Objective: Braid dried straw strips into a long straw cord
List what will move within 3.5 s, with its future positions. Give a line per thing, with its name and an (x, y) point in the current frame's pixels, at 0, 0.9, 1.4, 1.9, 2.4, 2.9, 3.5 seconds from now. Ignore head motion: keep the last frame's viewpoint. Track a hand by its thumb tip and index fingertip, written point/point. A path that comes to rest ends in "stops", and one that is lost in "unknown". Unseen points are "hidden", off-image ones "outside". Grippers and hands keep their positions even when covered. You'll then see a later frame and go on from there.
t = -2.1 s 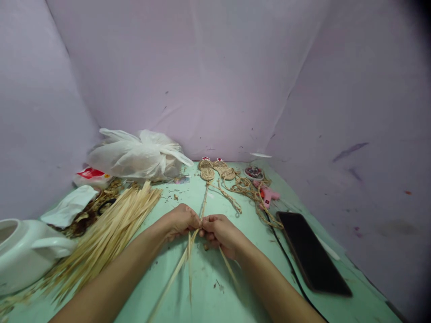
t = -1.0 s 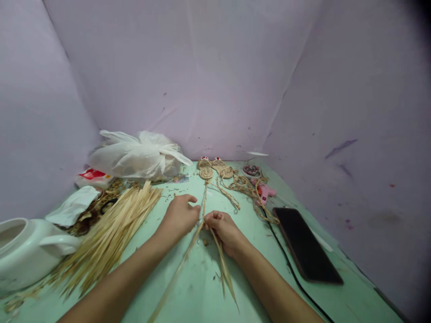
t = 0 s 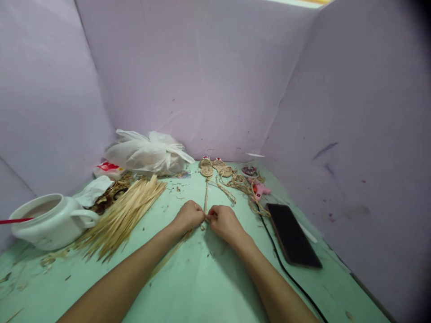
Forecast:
right hand: (212, 217)/(210, 219) (208, 212)/(208, 219) (203, 215)/(202, 219) (203, 214)/(202, 217) (205, 215)/(205, 215) (202, 214)/(205, 220) (210, 222)/(209, 225)

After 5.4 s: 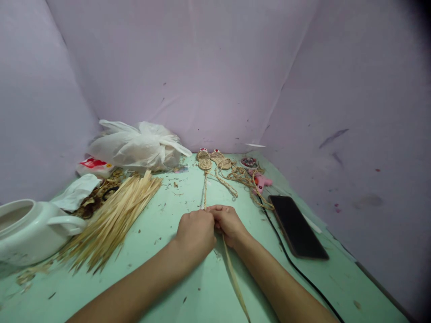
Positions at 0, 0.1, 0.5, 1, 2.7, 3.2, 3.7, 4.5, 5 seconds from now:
right hand: (208, 216)/(206, 213) (207, 214)/(206, 213) (204, 216)/(205, 217) (212, 220)/(211, 224) (209, 218)/(206, 219) (206, 217)/(207, 224) (213, 225)/(210, 228) (209, 211)/(207, 218) (208, 222)/(206, 224)

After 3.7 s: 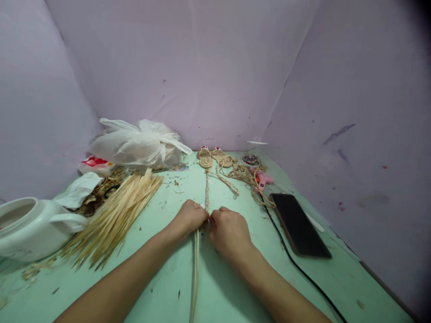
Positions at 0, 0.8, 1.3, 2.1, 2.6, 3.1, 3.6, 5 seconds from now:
left hand: (204, 221)/(202, 220) (206, 219)/(199, 219) (198, 224)/(197, 228) (208, 219)/(209, 222) (205, 220)/(204, 223) (205, 222)/(202, 220) (207, 219)/(206, 221) unknown
right hand: (213, 223)/(211, 226) (209, 209)/(207, 216) (209, 220)/(206, 222) (206, 214)/(210, 219) (213, 220)/(209, 220) (210, 228)/(209, 230) (214, 208)/(213, 217) (209, 220)/(207, 220)

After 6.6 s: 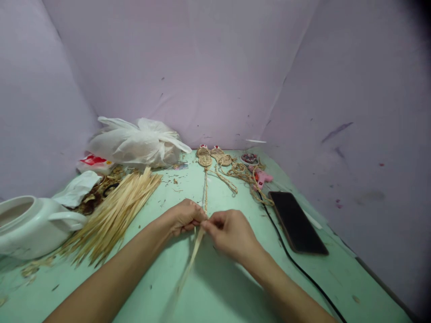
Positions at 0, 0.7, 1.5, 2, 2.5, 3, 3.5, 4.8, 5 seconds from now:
single dried straw strip: hidden hidden (144, 177) (156, 204) (163, 214) (177, 258) (174, 256) (229, 264) (244, 265)
left hand: (205, 221)/(201, 221) (194, 223)/(195, 229) (143, 191)/(144, 190) (155, 200)/(151, 203) (176, 206)/(177, 206) (204, 219)/(194, 223) (204, 221)/(197, 227) (214, 219)/(204, 217) (217, 219)/(210, 223)

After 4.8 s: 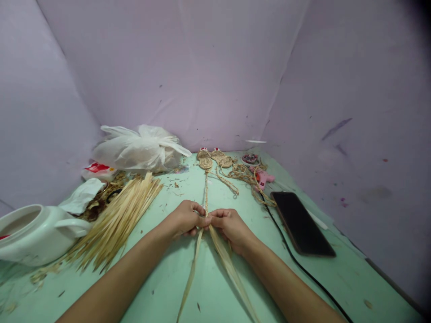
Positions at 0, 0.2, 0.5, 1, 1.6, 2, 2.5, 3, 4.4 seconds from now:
single dried straw strip: (230, 268) (246, 269) (245, 269) (238, 280) hidden hidden hidden hidden hidden
left hand: (214, 222)/(204, 220) (217, 222)/(210, 226) (211, 223)/(203, 225) (207, 228)/(205, 228) (206, 227)/(205, 228) (202, 226)/(202, 227) (197, 228)/(197, 233) (212, 239)/(210, 240) (204, 237)/(205, 237)
right hand: (207, 222)/(208, 223) (207, 222)/(209, 226) (209, 218)/(208, 224) (214, 225)/(213, 232) (208, 241)/(207, 244) (204, 223)/(202, 228) (207, 225)/(209, 231) (207, 225)/(207, 227) (207, 250)/(208, 253)

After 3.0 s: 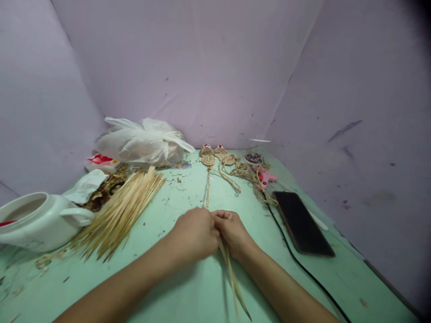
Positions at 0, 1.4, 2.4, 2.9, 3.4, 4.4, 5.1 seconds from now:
braided straw cord with loose ends: (207, 204) (208, 212) (206, 209) (207, 211) stops
left hand: (214, 234)/(213, 234) (206, 231)/(208, 232) (205, 234)/(206, 236) (202, 217)/(204, 219) (204, 231)/(204, 233) (209, 230)/(206, 233) unknown
right hand: (209, 221)/(209, 222) (209, 245)/(210, 247) (209, 227)/(208, 228) (207, 224)/(210, 229) (214, 228)/(210, 232) (217, 214)/(217, 224) (209, 229)/(205, 229)

